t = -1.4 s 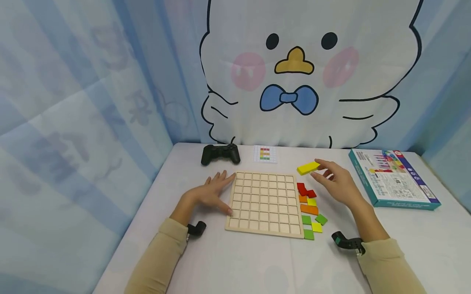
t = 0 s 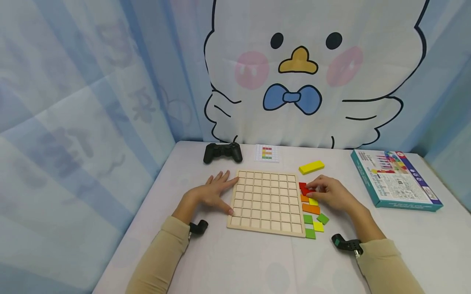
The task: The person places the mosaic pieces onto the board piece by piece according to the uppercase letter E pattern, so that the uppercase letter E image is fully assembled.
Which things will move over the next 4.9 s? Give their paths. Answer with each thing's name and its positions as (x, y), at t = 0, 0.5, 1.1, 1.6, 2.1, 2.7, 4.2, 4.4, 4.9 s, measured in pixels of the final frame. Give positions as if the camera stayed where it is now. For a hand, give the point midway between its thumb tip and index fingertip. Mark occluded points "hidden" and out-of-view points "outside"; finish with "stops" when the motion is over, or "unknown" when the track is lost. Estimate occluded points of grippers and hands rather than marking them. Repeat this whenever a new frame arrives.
red square tile: (305, 191) (296, 176) (272, 176) (261, 180) (260, 181) stops
right hand: (306, 190) (298, 177) (273, 177) (262, 181) (261, 181) (259, 182) (293, 168) (299, 170) (302, 177)

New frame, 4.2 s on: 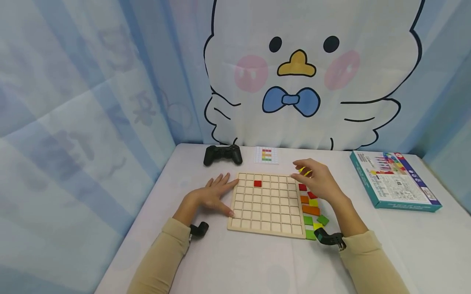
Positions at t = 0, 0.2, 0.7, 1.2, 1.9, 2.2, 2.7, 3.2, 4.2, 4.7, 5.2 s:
red square tile: (302, 187) (302, 187) (302, 187) (302, 186) (302, 180) (295, 175) (277, 179) (269, 180) (266, 183) stops
right hand: (293, 169) (298, 171) (302, 178) (301, 186) (301, 180) (293, 176) (275, 180) (267, 182) (264, 185) (264, 185) (271, 178)

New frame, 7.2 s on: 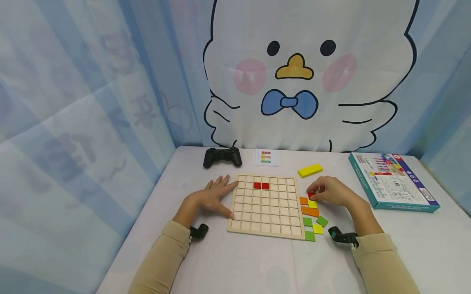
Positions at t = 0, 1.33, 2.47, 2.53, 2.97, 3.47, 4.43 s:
red square tile: (311, 194) (304, 180) (280, 180) (279, 180) (275, 183) stops
right hand: (308, 195) (305, 178) (281, 180) (280, 180) (276, 183) stops

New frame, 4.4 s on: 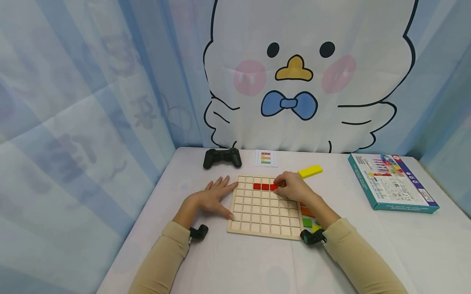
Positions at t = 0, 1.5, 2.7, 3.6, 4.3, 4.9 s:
yellow square tile: (312, 205) (312, 205) (312, 204) (313, 201) (311, 196) (293, 189)
right hand: (275, 187) (295, 187) (309, 203) (310, 202) (309, 193) (294, 188)

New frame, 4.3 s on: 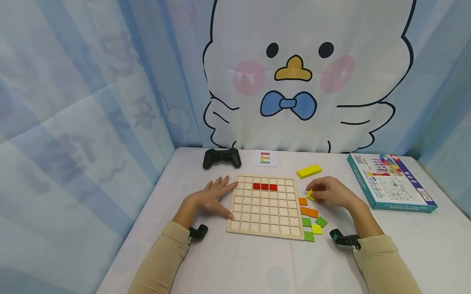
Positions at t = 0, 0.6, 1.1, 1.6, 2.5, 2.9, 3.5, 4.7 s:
yellow square tile: (311, 196) (292, 188) (279, 187) (268, 188) (257, 192) stops
right hand: (308, 192) (293, 188) (280, 188) (270, 189) (257, 193) (257, 193) (261, 188) (294, 187)

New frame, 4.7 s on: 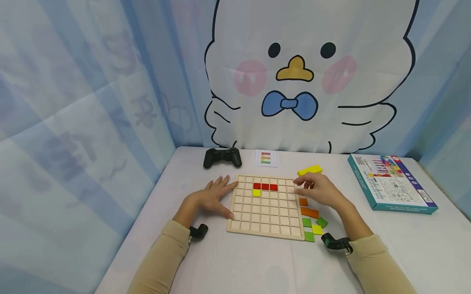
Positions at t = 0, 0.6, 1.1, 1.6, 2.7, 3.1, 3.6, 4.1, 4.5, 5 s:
orange square tile: (303, 202) (303, 202) (303, 200) (303, 199) (295, 181) (288, 180) (277, 183) (264, 190) (258, 194) (256, 198)
right hand: (295, 187) (301, 198) (301, 199) (302, 198) (296, 181) (291, 181) (279, 184) (266, 190) (260, 195) (258, 198)

